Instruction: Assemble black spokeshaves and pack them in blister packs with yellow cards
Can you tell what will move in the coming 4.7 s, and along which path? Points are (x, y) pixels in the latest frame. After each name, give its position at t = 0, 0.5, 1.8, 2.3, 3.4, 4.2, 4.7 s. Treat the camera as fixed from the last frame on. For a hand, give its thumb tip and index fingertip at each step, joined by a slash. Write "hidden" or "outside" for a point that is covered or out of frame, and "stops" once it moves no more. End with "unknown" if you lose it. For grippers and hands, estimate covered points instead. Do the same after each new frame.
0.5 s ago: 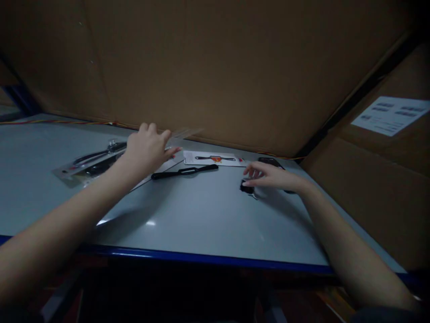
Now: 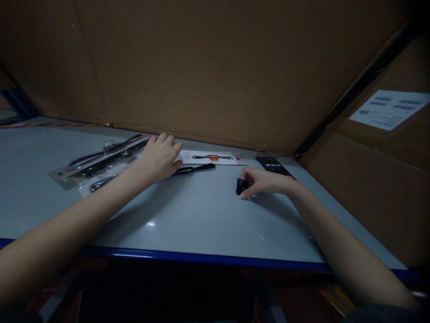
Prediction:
clear plastic blister shell: (130, 167) (132, 176) stops
black spokeshave body: (186, 170) (185, 175) (212, 194) (210, 195) (216, 200) (211, 193) (213, 194)
black spokeshave cap plate: (242, 187) (241, 180) (222, 180) (222, 180) (218, 193) stops
small metal thumbscrew: (251, 198) hidden hidden hidden hidden (240, 195) (219, 184)
left hand: (182, 161)/(178, 151) (195, 182)/(184, 176) (225, 194)/(228, 185) (226, 200)/(228, 192) (221, 185)/(228, 195) (216, 188)/(219, 188) (218, 197)/(224, 189)
right hand: (241, 198)/(241, 183) (236, 192)/(236, 185) (217, 190)/(225, 174) (216, 189)/(219, 181) (214, 199)/(213, 172) (237, 198)/(243, 194) (221, 184)/(220, 184)

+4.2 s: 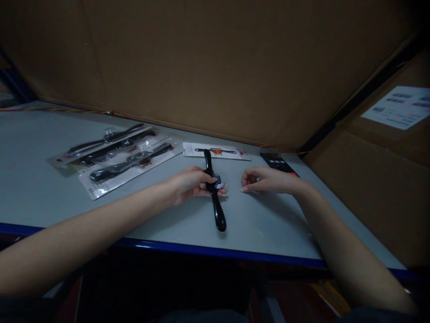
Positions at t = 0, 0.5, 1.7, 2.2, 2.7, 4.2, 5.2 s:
small metal thumbscrew: (243, 189) (224, 177) (217, 176) (217, 178) (218, 177) (222, 178) (223, 179)
left hand: (219, 181)/(222, 181) (221, 190)/(227, 183) stops
right hand: (240, 192)/(245, 189) (224, 178)/(223, 177) (227, 178)/(216, 179) (225, 180)/(215, 180) (222, 180)/(214, 177) (229, 175)/(228, 183) (228, 175)/(225, 184)

